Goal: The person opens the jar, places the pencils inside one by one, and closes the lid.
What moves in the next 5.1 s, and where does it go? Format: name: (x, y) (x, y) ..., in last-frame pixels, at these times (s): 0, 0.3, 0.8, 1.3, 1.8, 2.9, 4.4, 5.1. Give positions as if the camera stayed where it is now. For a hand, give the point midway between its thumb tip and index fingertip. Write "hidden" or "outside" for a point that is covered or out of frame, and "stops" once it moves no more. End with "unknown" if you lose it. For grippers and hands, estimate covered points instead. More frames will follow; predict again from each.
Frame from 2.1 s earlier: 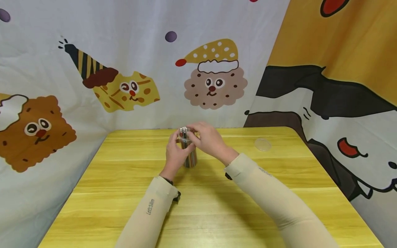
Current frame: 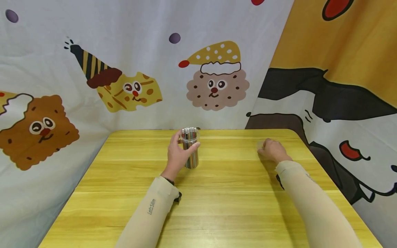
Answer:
clear round plastic lid: (262, 146) (256, 144) (231, 131) (206, 123) (195, 126) (189, 133) (188, 134) (200, 135)
left hand: (192, 136) (192, 136) (192, 136) (192, 136) (192, 136) (192, 136) (193, 135) (201, 146)
right hand: (264, 149) (256, 143) (232, 131) (205, 124) (194, 127) (186, 136) (185, 137) (197, 135)

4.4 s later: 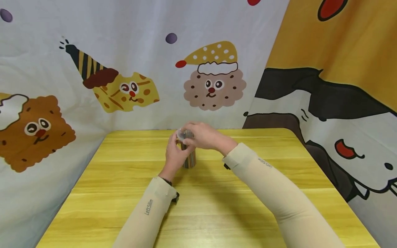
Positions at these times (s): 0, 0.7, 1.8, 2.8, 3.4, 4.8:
clear plastic jar of colored pencils: (188, 149) (192, 150) (191, 147) (192, 147) (192, 148) (196, 155)
clear round plastic lid: (185, 134) (196, 134) (196, 137) (199, 142) (199, 141) (208, 147)
left hand: (190, 135) (199, 146) (196, 149) (196, 149) (196, 149) (197, 155)
right hand: (182, 137) (194, 135) (193, 138) (196, 144) (197, 142) (205, 147)

